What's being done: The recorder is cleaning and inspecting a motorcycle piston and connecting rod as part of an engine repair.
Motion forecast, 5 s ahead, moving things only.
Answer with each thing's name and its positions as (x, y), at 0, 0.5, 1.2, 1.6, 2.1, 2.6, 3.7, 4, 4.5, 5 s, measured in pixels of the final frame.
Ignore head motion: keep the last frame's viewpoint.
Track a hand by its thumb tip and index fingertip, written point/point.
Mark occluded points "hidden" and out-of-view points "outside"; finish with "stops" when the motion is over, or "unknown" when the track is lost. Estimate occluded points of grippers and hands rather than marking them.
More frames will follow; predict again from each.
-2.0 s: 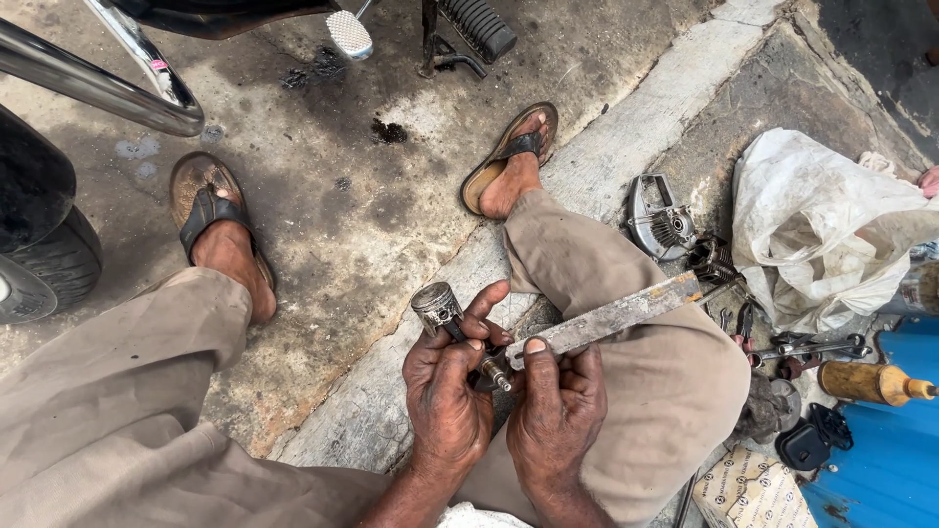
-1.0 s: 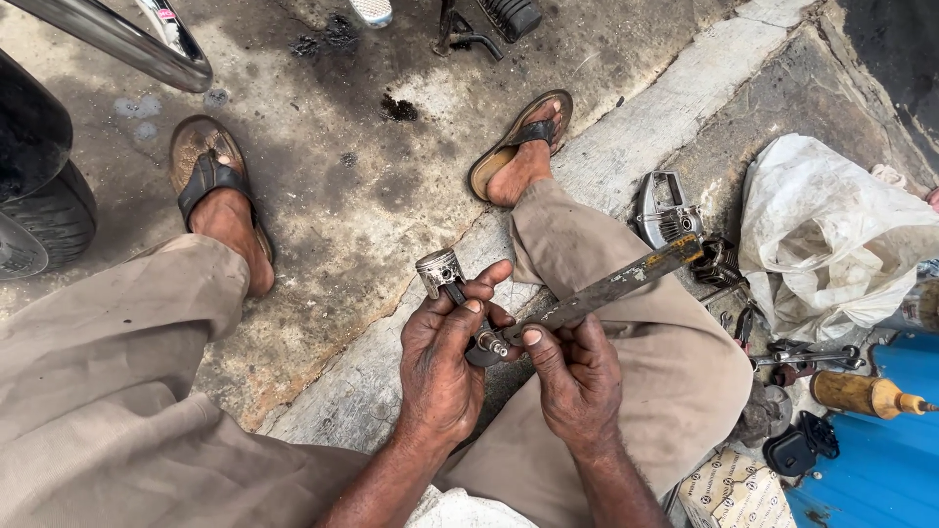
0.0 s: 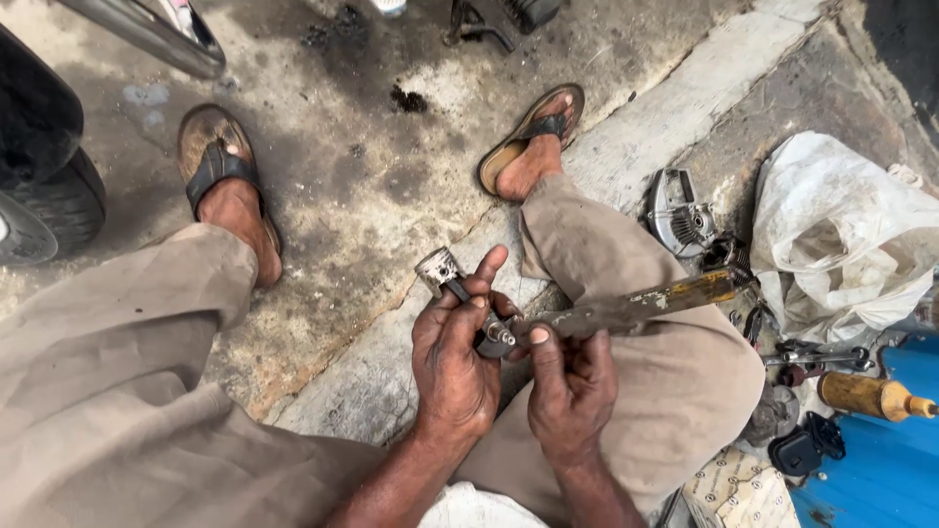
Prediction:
piston with connecting rod and crankshaft: (462, 295) (462, 294) (464, 295) (468, 300) (464, 296) (466, 302) (467, 295) (459, 289) (481, 304) (412, 282)
flat metal blade with yellow end: (625, 309) (626, 322) (629, 331) (636, 330) (630, 348) (634, 339) (622, 348) (611, 300) (584, 252) (612, 294)
left hand: (476, 306)/(486, 293) (475, 304)/(482, 294) (476, 303)/(482, 293) (482, 310)/(491, 297) (478, 309)/(484, 295) (478, 313)/(482, 303) (481, 309)/(486, 295) (470, 295)/(479, 280) (517, 344)/(503, 299) (447, 278)/(467, 269)
right hand: (542, 332)/(545, 325) (539, 342)/(544, 331) (543, 346)/(550, 335) (547, 342)/(552, 336) (543, 354)/(547, 348) (549, 350)/(555, 344) (535, 352)/(542, 339) (570, 325)/(566, 307) (556, 308)/(545, 290) (583, 317)/(578, 288)

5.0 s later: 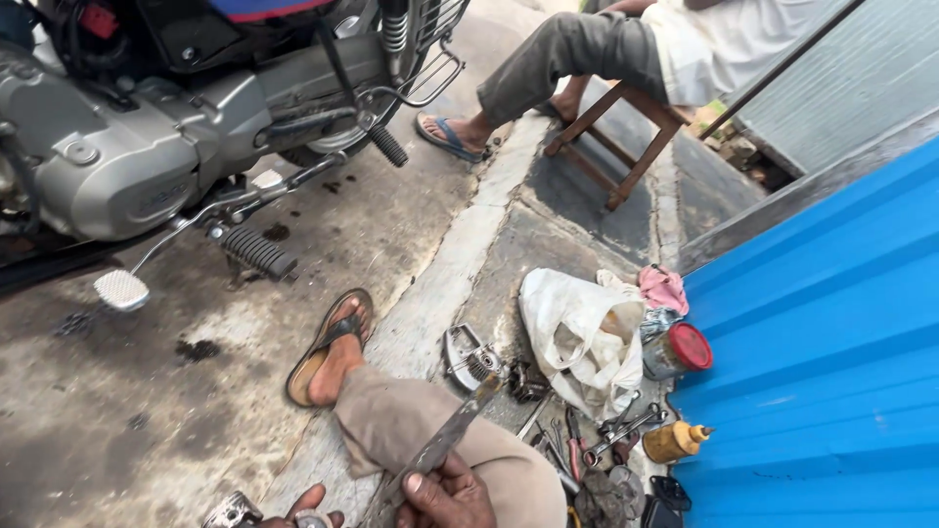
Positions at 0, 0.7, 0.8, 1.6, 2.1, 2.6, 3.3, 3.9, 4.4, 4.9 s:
piston with connecting rod and crankshaft: (257, 521) (272, 491) (273, 500) (291, 508) stops
flat metal blade with yellow end: (436, 447) (440, 408) (440, 415) (431, 413) (429, 430) (441, 430) stops
left hand: (297, 496)/(318, 476) (322, 510)/(305, 480) (324, 519)/(308, 487) (341, 526)/(317, 497) stops
right hand: (417, 482)/(408, 454) (400, 450)/(396, 441) (400, 456)/(396, 447) (386, 470)/(385, 461) (387, 486)/(384, 475) (393, 481)/(390, 472) (395, 488)/(392, 481) (394, 488)/(391, 472) stops

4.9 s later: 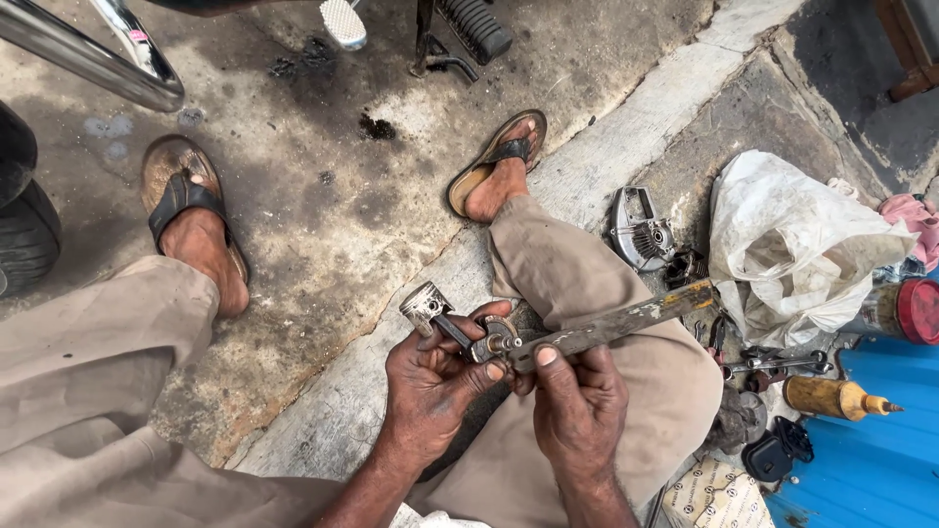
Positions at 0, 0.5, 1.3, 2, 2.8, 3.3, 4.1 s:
flat metal blade with yellow end: (613, 323) (619, 334) (632, 330) (604, 308) (586, 296) (588, 299) (598, 301)
right hand: (552, 355)/(550, 338) (547, 363)/(545, 350) (548, 349)/(551, 340) (538, 356)/(536, 357) (539, 353)/(536, 353) (540, 352)/(534, 346) (550, 340)/(545, 338)

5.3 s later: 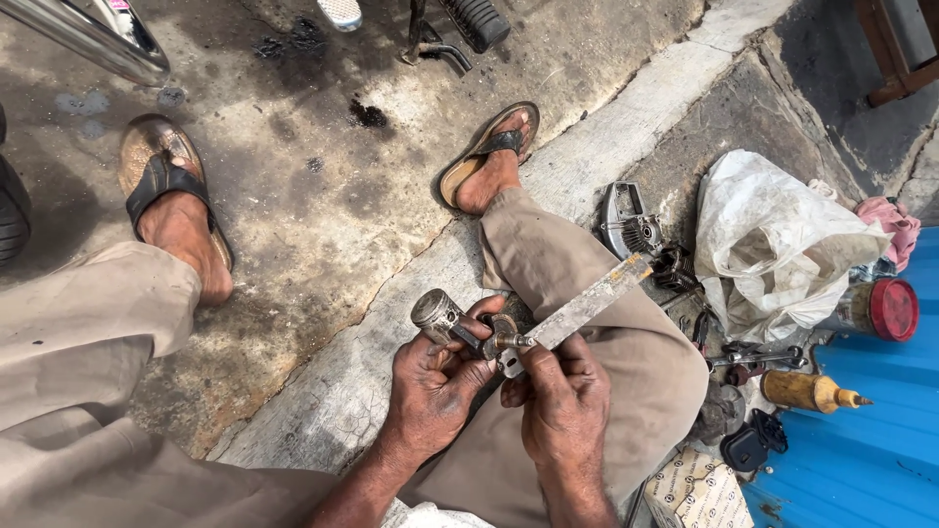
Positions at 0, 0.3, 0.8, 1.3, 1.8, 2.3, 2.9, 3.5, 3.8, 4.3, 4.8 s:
piston with connecting rod and crankshaft: (465, 334) (465, 335) (461, 338) (464, 338) (468, 335) (474, 338) (472, 343) (451, 316) (460, 323) (463, 327) (464, 334)
flat metal blade with yellow end: (578, 311) (596, 315) (577, 311) (591, 318) (576, 264) (578, 271) (565, 291) (630, 322) (603, 312) (602, 328) (601, 341)
right hand: (536, 347)/(527, 339) (550, 344)/(544, 340) (536, 344)/(530, 338) (549, 347)/(544, 339) (537, 329)/(536, 333) (541, 327)/(536, 330) (533, 342)/(525, 345) (566, 349)/(558, 329) (547, 355)/(538, 346) (535, 369)/(527, 357) (533, 376)/(526, 360)

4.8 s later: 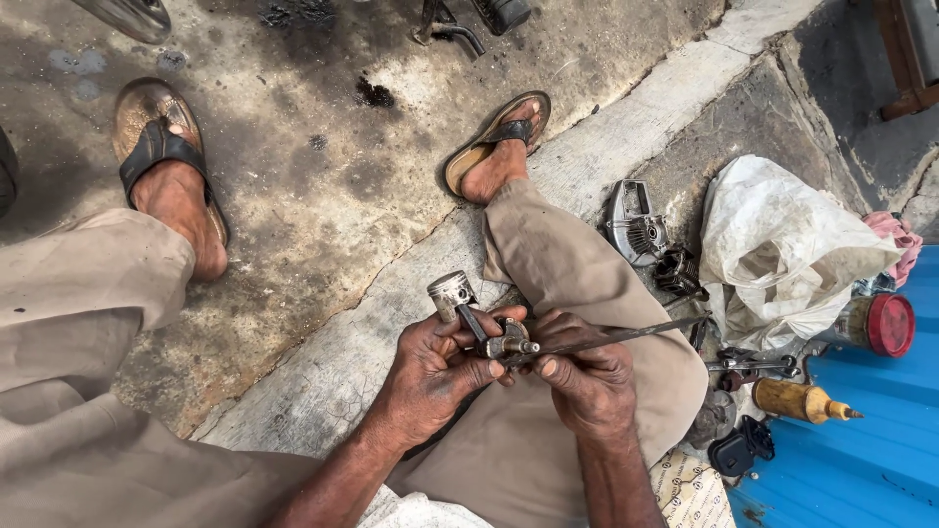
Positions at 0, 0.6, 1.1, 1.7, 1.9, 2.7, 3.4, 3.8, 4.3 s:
piston with connecting rod and crankshaft: (472, 323) (470, 326) (469, 329) (473, 335) (482, 342) (486, 351) (494, 366) stops
flat metal blade with yellow end: (613, 337) (606, 440) (629, 438) (615, 437) (606, 420) (640, 427) (616, 437) (617, 437) (628, 439)
left hand: (498, 362)/(498, 331) (497, 365)/(489, 334) (501, 373)/(494, 338) (500, 380)/(501, 346) (505, 388)/(505, 353) (509, 395)/(512, 359) (516, 403)/(522, 372) stops
right hand: (542, 369)/(535, 352) (538, 376)/(544, 365) (564, 384)/(571, 371) (541, 392)/(555, 374) (534, 383)/(550, 366) (586, 403)/(572, 391) (571, 403)/(562, 400) (558, 396)/(545, 390) (573, 400)/(561, 396)

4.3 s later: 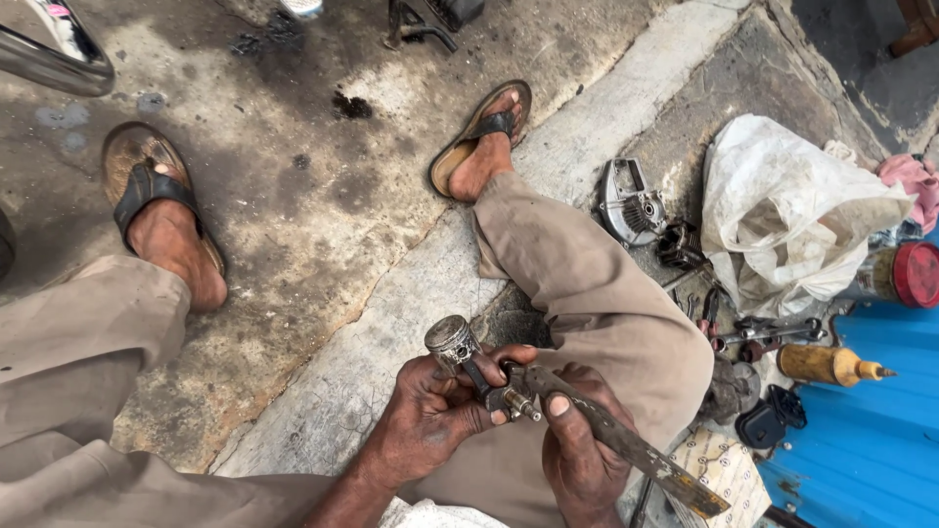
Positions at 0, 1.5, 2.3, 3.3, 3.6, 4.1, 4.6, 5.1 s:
flat metal blade with yellow end: (619, 437) (611, 454) (604, 472) (602, 464) (612, 464) (607, 467) (591, 470) (593, 466)
right hand: (560, 402)/(549, 398) (557, 416)/(546, 422) (561, 431)/(548, 428) (550, 418)/(542, 423) (551, 414)/(542, 423) (550, 419)/(546, 431) (542, 415)/(537, 429) (544, 410)/(535, 414)

